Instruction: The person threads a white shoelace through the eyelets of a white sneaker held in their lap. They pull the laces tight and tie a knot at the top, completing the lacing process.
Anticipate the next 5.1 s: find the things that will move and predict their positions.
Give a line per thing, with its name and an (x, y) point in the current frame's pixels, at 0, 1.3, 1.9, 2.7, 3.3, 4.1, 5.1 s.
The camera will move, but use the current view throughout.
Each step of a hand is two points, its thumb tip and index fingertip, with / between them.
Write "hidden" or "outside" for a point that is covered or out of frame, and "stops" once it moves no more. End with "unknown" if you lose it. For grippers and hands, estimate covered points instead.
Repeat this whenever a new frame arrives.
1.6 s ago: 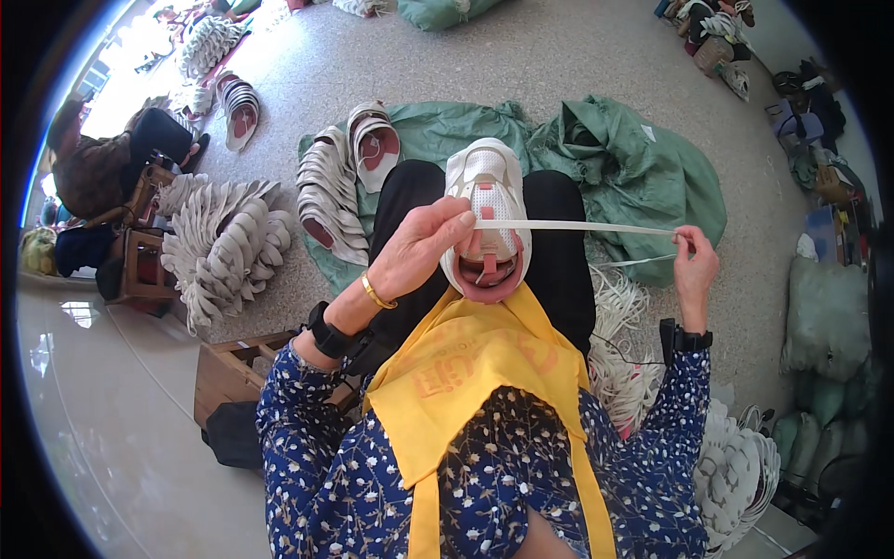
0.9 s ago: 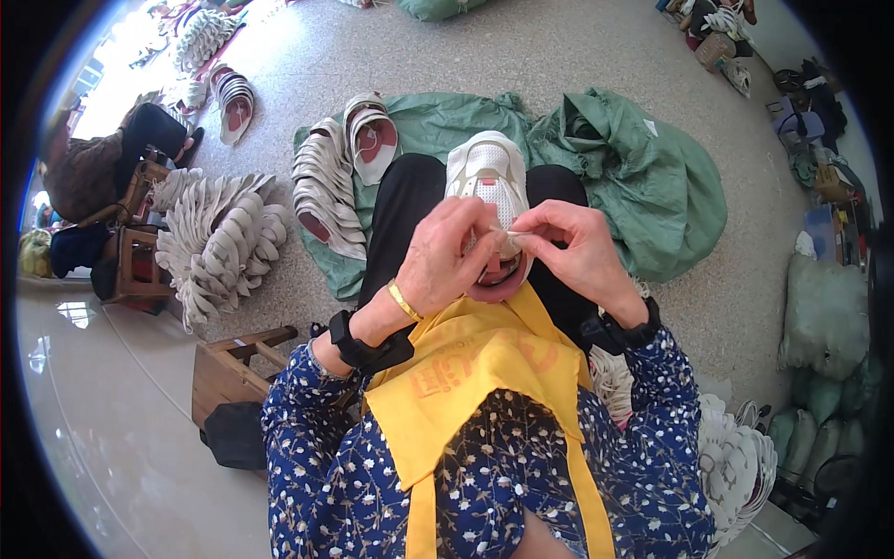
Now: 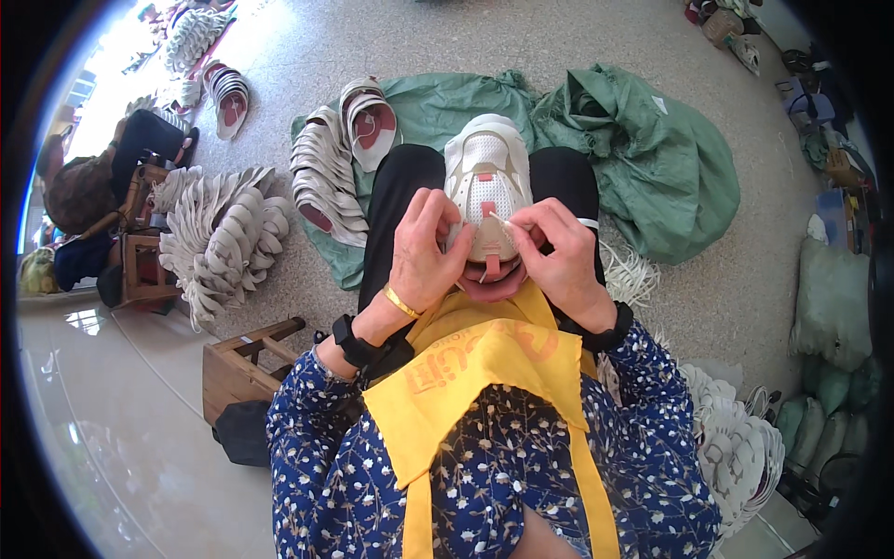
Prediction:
white shoelace: (587, 222) (497, 175) (496, 175) (481, 178) stops
left hand: (469, 227)/(451, 220) (482, 177)/(467, 178) (482, 179)/(466, 177) (468, 189)/(460, 178) (470, 178)/(469, 170) (372, 205)/(370, 193) (328, 197)/(325, 194)
right hand: (514, 229)/(518, 225) (514, 174)/(516, 175) (511, 171)/(516, 174) (497, 178)/(504, 173) (492, 176)/(497, 166) (536, 186)/(529, 170) (613, 207)/(610, 204)

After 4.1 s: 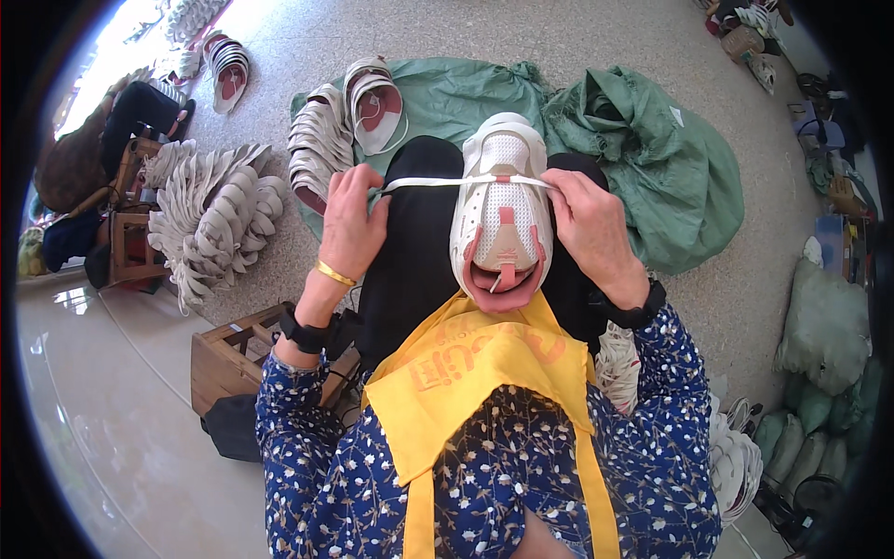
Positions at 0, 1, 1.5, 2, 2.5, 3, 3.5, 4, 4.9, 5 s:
left hand: (378, 196)/(377, 183) (331, 183)/(328, 181) (173, 247)/(172, 246) (175, 249)/(173, 249) (176, 247)/(174, 246) (146, 248)/(145, 249) (310, 265)/(303, 263) (449, 206)/(441, 203) (467, 177)/(458, 173) (469, 174)/(460, 172)
right hand: (554, 192)/(548, 175) (627, 219)/(623, 216) (686, 250)/(680, 242) (714, 271)/(710, 265) (725, 295)/(722, 292) (726, 275)/(722, 280) (672, 255)/(665, 256) (550, 186)/(548, 177) (533, 170)/(531, 156) (530, 171)/(527, 158)

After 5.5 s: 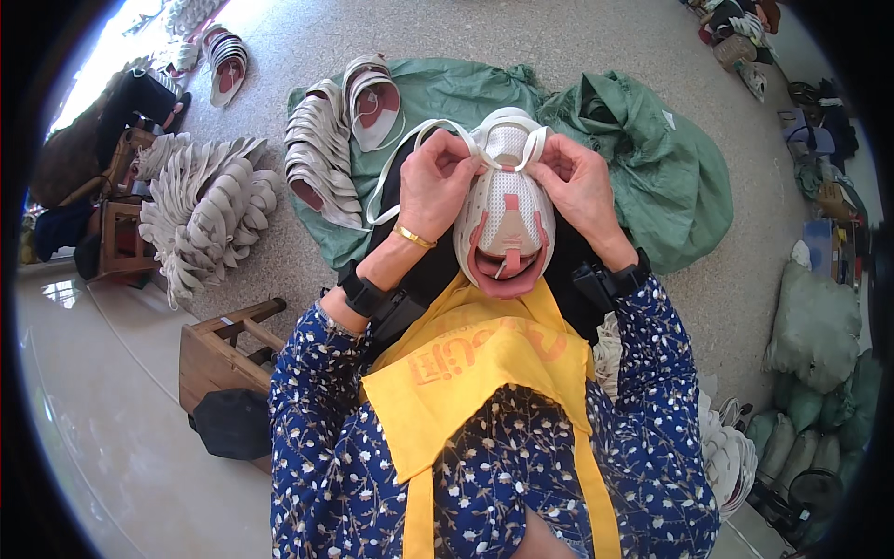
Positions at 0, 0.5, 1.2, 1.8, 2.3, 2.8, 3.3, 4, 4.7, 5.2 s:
white shoelace: (503, 168) (510, 168) (508, 170) (510, 166) (473, 134) (468, 134) (469, 133) (475, 134) (493, 177) (511, 164)
left hand: (477, 158)/(471, 158) (487, 157)/(483, 152) (488, 162)/(475, 160) (489, 165)/(474, 160) (530, 178)/(523, 166) (523, 178)/(518, 170) (527, 179)/(520, 169) (530, 176)/(528, 169) (487, 215)/(465, 201) (488, 181)/(489, 151)
right hand: (528, 163)/(527, 154) (529, 163)/(530, 156) (528, 165)/(530, 156) (539, 186)/(541, 161) (542, 180)/(544, 163) (545, 178)/(543, 169) (544, 177)/(542, 169) (542, 179)/(547, 173) (512, 183)/(511, 173) (513, 177)/(516, 178)

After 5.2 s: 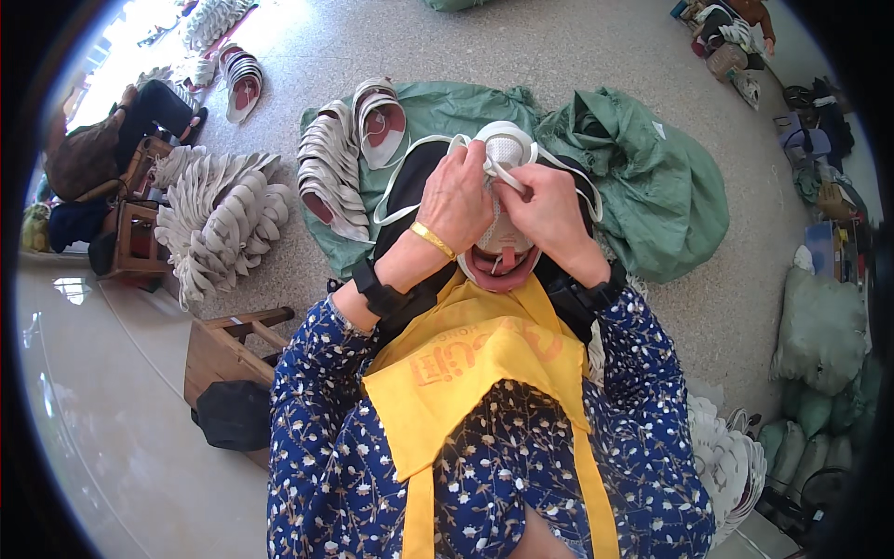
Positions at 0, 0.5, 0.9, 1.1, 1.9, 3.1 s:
white shoelace: (500, 170) (497, 179) (497, 178) (493, 177) (523, 175) (518, 149)
left hand: (479, 188)/(480, 159) (479, 185)/(482, 166) (476, 182)/(482, 167) (477, 178)/(478, 166) (504, 198)/(504, 189) (514, 159)/(513, 166)
right hand: (502, 182)/(505, 184) (496, 191)/(495, 182) (493, 180)/(499, 180) (503, 188)/(510, 187) (545, 206)/(547, 207) (526, 147)/(521, 143)

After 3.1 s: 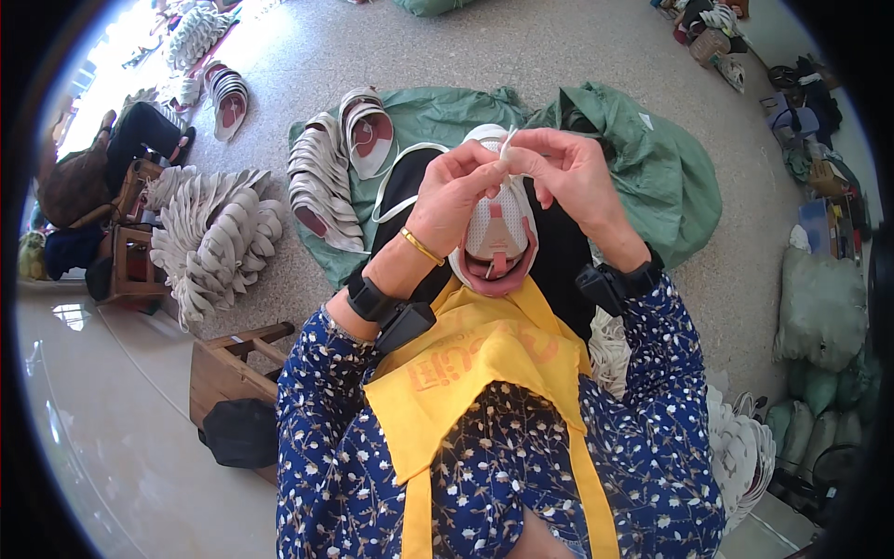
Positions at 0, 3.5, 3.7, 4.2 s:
white shoelace: (504, 152) (488, 188) stops
left hand: (501, 163)/(500, 170) (326, 246)/(313, 252) (410, 201)/(398, 196) (471, 182)/(466, 182)
right hand: (512, 149)/(508, 145) (549, 258)/(549, 250) (548, 218)/(546, 207) (522, 176)/(516, 165)

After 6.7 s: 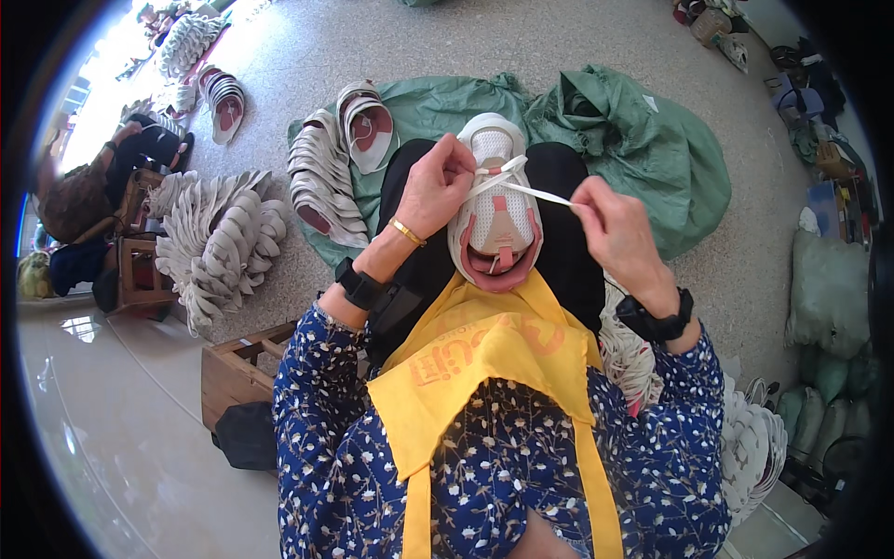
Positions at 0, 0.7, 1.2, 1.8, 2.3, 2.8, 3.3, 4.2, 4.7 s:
left hand: (468, 175)/(467, 166) (475, 189)/(459, 182) (427, 214)/(405, 206) (436, 204)/(420, 196) (397, 208)/(386, 206) (288, 227)/(280, 229) (196, 250)/(191, 255) (201, 207)/(197, 208) (378, 245)/(372, 245)
right hand: (576, 203)/(581, 202) (513, 178)/(521, 159) (513, 193)/(519, 180) (540, 198)/(534, 187) (578, 181)/(576, 174) (689, 227)/(684, 217) (722, 254)/(717, 247) (679, 244)/(677, 253) (606, 223)/(596, 218)

